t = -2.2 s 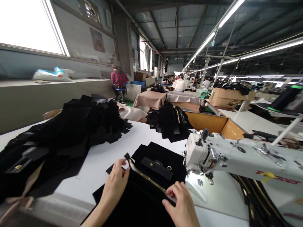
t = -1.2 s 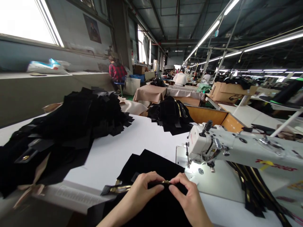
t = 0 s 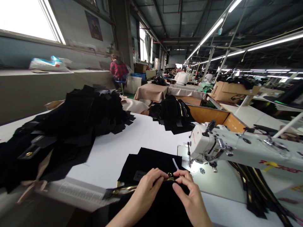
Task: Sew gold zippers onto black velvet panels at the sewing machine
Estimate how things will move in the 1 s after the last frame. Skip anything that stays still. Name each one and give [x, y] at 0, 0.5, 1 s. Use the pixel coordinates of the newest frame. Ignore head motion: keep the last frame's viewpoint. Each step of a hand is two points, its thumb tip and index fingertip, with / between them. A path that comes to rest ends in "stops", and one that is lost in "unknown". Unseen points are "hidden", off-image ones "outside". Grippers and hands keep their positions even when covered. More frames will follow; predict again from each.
left hand: [163, 176]/[168, 182] [161, 177]/[167, 180] [158, 194]/[166, 190]
right hand: [175, 183]/[174, 189] [176, 183]/[175, 188] [183, 185]/[178, 185]

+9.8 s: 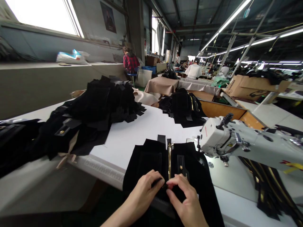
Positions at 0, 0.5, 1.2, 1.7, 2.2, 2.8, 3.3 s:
left hand: [165, 179]/[162, 191] [165, 182]/[164, 191] [164, 186]/[166, 192] [161, 191]/[166, 196] [163, 213]/[169, 206] [164, 201]/[169, 197] [175, 145]/[173, 141]
right hand: [170, 189]/[168, 189] [172, 190]/[170, 193] [173, 191]/[171, 190] [175, 190]/[171, 192] [179, 218]/[178, 205] [182, 210]/[176, 206] [202, 178]/[206, 166]

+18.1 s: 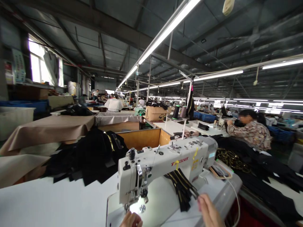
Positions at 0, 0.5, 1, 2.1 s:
pink thread snips: [197, 198] [176, 207] [153, 217] [210, 196]

